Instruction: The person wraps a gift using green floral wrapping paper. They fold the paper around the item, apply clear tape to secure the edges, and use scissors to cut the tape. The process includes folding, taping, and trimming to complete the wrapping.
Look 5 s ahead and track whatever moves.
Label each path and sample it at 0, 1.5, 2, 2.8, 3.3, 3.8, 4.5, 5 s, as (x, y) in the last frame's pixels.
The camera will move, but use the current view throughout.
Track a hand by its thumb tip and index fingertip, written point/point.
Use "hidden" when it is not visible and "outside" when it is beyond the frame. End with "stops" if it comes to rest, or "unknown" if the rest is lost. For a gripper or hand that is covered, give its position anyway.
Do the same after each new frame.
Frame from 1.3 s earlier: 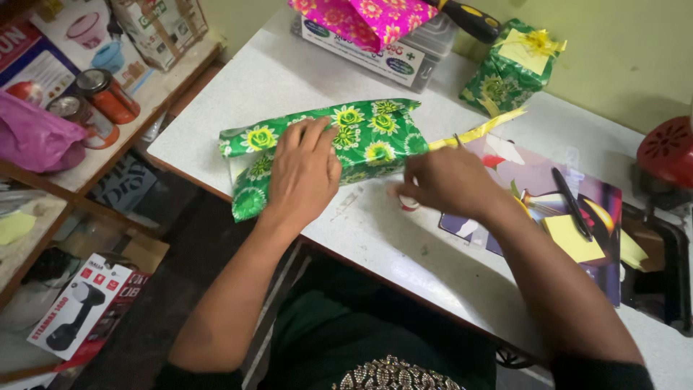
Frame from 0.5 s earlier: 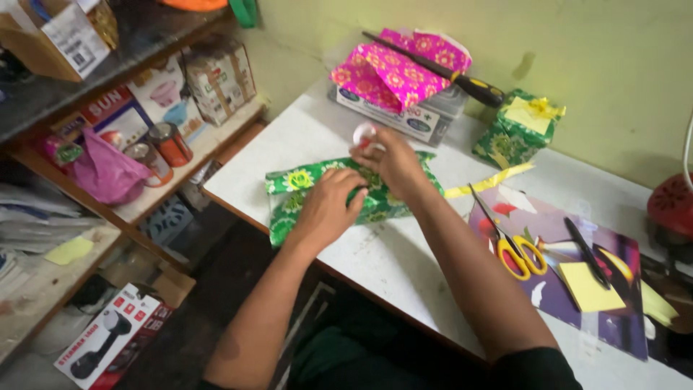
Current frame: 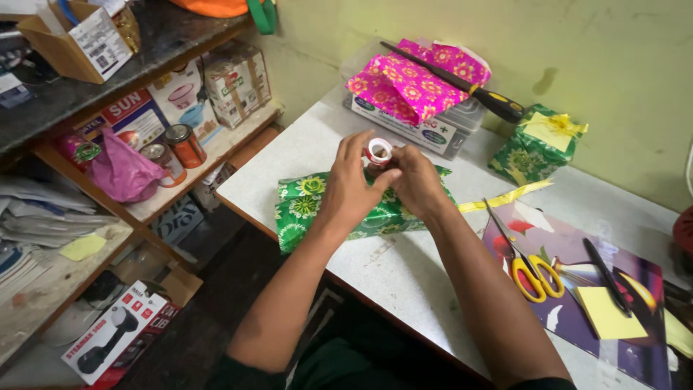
green floral wrapping paper around a white box: (363, 206) (370, 207) (369, 207) (373, 204) stops
small tape roll with red and white core: (378, 153) (376, 166) (370, 178) (376, 169) (381, 164) (385, 172) (399, 147) (391, 155)
left hand: (395, 173)/(369, 129) (367, 171)/(371, 137) (359, 190)/(387, 152) (373, 181)/(379, 154) (379, 177)/(383, 161) (393, 188)/(388, 148) (395, 191)/(391, 157) (387, 181)/(392, 151)
right hand: (396, 150)/(374, 152) (379, 153)/(367, 154) (367, 172)/(370, 163) (373, 168)/(369, 152) (380, 163)/(370, 148) (387, 158)/(380, 149) (403, 147)/(393, 134) (404, 151)/(388, 140)

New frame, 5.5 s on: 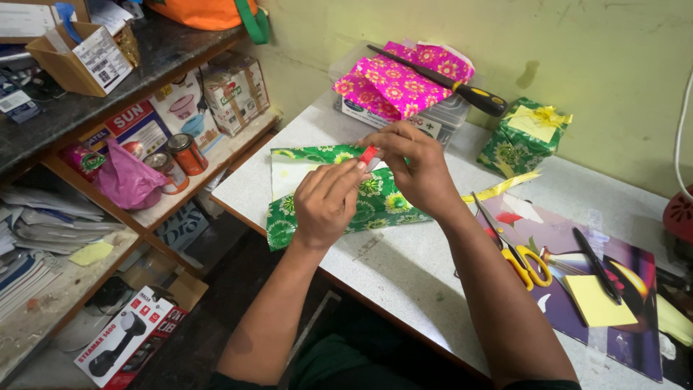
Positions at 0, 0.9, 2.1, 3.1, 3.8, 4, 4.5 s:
small tape roll with red and white core: (368, 157) (369, 173) (363, 179) (365, 181) stops
left hand: (362, 175)/(362, 166) (365, 175)/(379, 181) (354, 181)/(363, 199) (363, 193)/(380, 195) (360, 184)/(366, 202) (365, 189)/(376, 200) (358, 187)/(369, 204)
right hand: (383, 153)/(365, 141) (380, 172)/(359, 160) (380, 177)/(358, 168) (380, 180)/(361, 169) (380, 178)/(357, 171) (383, 178)/(360, 171) (378, 183)/(358, 173)

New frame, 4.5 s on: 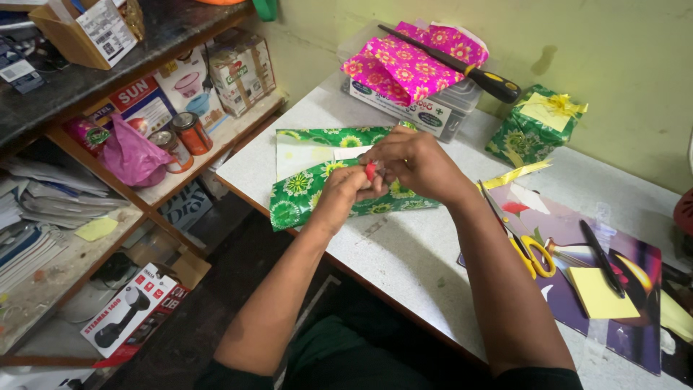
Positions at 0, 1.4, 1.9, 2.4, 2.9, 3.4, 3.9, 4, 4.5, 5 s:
small tape roll with red and white core: (371, 171) (354, 145) (356, 139) (363, 143) (366, 134) (370, 137) (364, 138) (363, 137) (367, 137) (394, 157)
left hand: (366, 173)/(377, 190) (362, 164)/(362, 155) (369, 154)/(359, 144) (376, 160)/(369, 152) (377, 151)/(376, 144) (378, 156)/(379, 150) (371, 151)/(367, 144) (368, 153)/(367, 148) (362, 156)/(367, 143) (383, 166)/(398, 178)
right hand: (387, 169)/(367, 158) (372, 161)/(374, 148) (385, 147)/(389, 135) (380, 153)/(379, 143) (378, 142)/(382, 132) (382, 150)/(388, 141) (381, 142)/(393, 124) (381, 145)/(392, 122) (380, 150)/(393, 131) (406, 155)/(393, 151)

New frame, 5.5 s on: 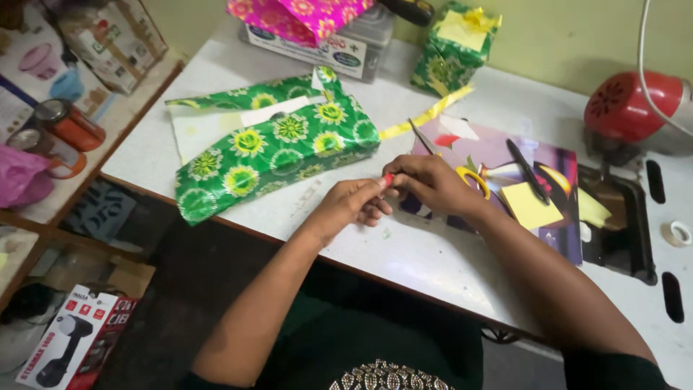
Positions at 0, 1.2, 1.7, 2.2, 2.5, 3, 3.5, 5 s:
small tape roll with red and white core: (388, 181) (379, 194) (384, 184) (389, 164) (391, 160) (389, 161) (383, 169) (385, 166)
left hand: (380, 182)/(394, 196) (372, 198)/(387, 200) (370, 202)/(389, 188) (382, 184)/(375, 163) (381, 176)/(377, 166) (377, 173)/(375, 169) (372, 182)/(368, 177) (366, 178)/(362, 174)
right hand: (394, 179)/(387, 177) (407, 197)/(384, 182) (401, 186)/(387, 172) (401, 169)/(400, 155) (401, 172)/(401, 159) (404, 178)/(396, 165) (401, 183)/(392, 171) (402, 177)/(396, 166)

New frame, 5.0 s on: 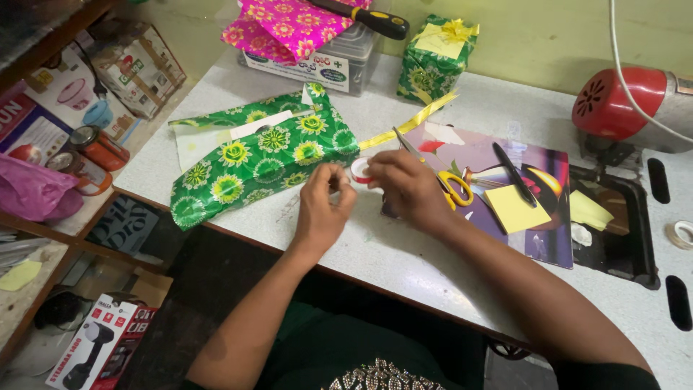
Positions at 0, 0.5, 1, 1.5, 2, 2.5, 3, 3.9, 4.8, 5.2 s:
small tape roll with red and white core: (363, 170) (374, 179) (369, 171) (362, 164) (354, 142) (360, 144) (364, 144) (367, 146) (381, 165) (374, 179)
yellow-handled scissors: (429, 170) (429, 170) (429, 170) (424, 174) (427, 156) (416, 169) (421, 172) (413, 175) (435, 154) (424, 172)
strip of clear tape: hidden hidden hidden hidden hidden hidden hidden hidden (360, 194) (347, 186)
left hand: (347, 183)/(343, 179) (349, 192)/(363, 194) (353, 189)/(363, 186) (346, 185)/(360, 168) (340, 164)/(346, 166) (347, 164)/(353, 164) (350, 174)/(364, 153) (361, 176)/(365, 165) (373, 198)/(368, 196) (364, 191)/(362, 188)
right hand: (379, 181)/(370, 169) (385, 172)/(377, 168) (393, 171)/(390, 164) (439, 199)/(442, 178) (446, 192)/(445, 141) (450, 193)/(425, 168) (446, 192)/(426, 171) (448, 194)/(419, 171) (443, 190)/(442, 152) (429, 194)/(430, 172)

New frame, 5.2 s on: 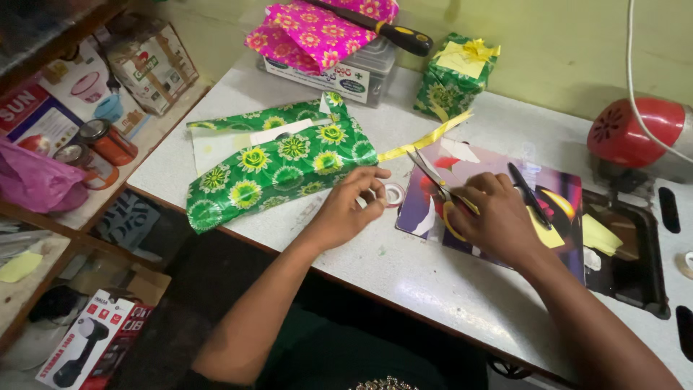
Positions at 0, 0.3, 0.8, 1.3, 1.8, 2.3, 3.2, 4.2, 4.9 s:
green floral wrapping paper around a white box: (280, 158) (280, 158) (280, 158) (280, 158) (281, 158) (272, 143) (284, 150) (286, 147) (263, 144)
strip of clear tape: (365, 198) (367, 180) (342, 170) (284, 102) (303, 113) (306, 102) hidden hidden hidden
left hand: (382, 205)/(380, 202) (361, 189)/(364, 191) (339, 180)/(337, 164) (262, 94)/(264, 100) (303, 127)/(292, 128) (318, 149)/(298, 135) (314, 149)/(298, 142) (312, 146)/(290, 143) (290, 133)/(293, 116)
right hand: (447, 212)/(448, 190) (389, 203)/(392, 156) (369, 160)/(359, 144) (311, 102)/(301, 98) (305, 116)/(308, 110) (313, 103)/(307, 96) (351, 129)/(329, 131) (379, 127)/(372, 120) (337, 156)/(325, 138)

